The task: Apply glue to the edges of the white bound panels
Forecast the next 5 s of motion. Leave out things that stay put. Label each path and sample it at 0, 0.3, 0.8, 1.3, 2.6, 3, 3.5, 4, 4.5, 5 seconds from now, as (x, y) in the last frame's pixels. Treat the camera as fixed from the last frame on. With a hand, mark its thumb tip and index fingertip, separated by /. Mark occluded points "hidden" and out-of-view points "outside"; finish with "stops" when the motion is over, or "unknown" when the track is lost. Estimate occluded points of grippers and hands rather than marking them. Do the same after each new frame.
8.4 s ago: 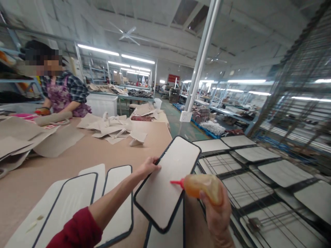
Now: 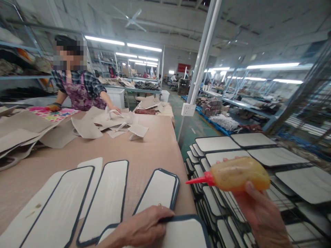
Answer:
glue squeeze bottle with red nozzle: (237, 174) (268, 184) (244, 187) (234, 199) (256, 203) (248, 204) (243, 211) (243, 219) (243, 220) (249, 222)
white panel with dark bound edge: (168, 238) (161, 239) (129, 219) (119, 239) (118, 214) (116, 210) (116, 203) (112, 198) (113, 193) (118, 201)
left hand: (169, 232)/(175, 234) (180, 214)/(177, 216) (164, 212)/(167, 211) (161, 242)/(163, 229) (152, 185)/(148, 183) (151, 177)/(146, 178) (150, 172)/(145, 174) (148, 168)/(143, 170) (145, 161)/(140, 163) (144, 158)/(140, 161)
right hand: (245, 177)/(241, 160) (282, 193)/(267, 161) (261, 197)/(239, 156) (255, 212)/(228, 162) (261, 214)/(260, 180) (254, 212)/(254, 179) (251, 221)/(243, 183) (256, 234)/(242, 187) (249, 228)/(253, 193) (246, 228)/(264, 210)

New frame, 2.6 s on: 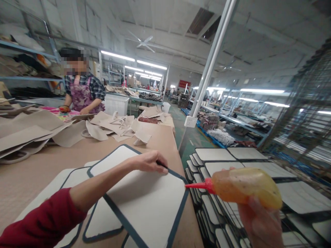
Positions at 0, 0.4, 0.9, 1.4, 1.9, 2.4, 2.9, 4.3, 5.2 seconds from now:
glue squeeze bottle with red nozzle: (244, 187) (239, 188) (236, 191) (236, 197) (236, 200) (240, 202) (233, 194) (216, 190) (210, 197)
white panel with dark bound edge: (142, 195) (139, 193) (139, 188) (136, 184) (135, 181) (137, 189) (142, 194) (142, 202) (148, 191)
left hand: (168, 175)/(163, 175) (166, 170)/(161, 172) (166, 166)/(160, 169) (164, 163)/(158, 165) (161, 158)/(155, 160) (159, 156)/(153, 160) (159, 157)/(152, 161) (157, 155)/(154, 157) (155, 149)/(154, 151)
right hand: (247, 191)/(247, 173) (242, 189)/(243, 172) (240, 194)/(236, 175) (243, 199)/(235, 179) (239, 201)/(243, 183) (238, 204)/(251, 195) (232, 192)/(243, 185) (216, 191)/(228, 183) (209, 201)/(218, 185)

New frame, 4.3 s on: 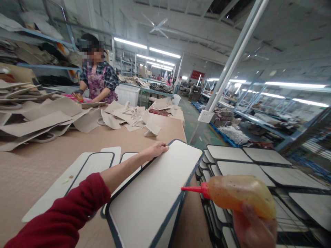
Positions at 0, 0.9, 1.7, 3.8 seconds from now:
glue squeeze bottle with red nozzle: (239, 194) (232, 202) (228, 208) hidden
white panel with dark bound edge: (155, 193) (160, 183) (162, 170) (187, 165)
left hand: (170, 149)/(168, 150) (168, 142)/(167, 144) (163, 138)/(162, 139) (168, 163)/(172, 159)
right hand: (240, 197)/(255, 189) (232, 206)/(241, 189) (228, 212)/(235, 193) unknown

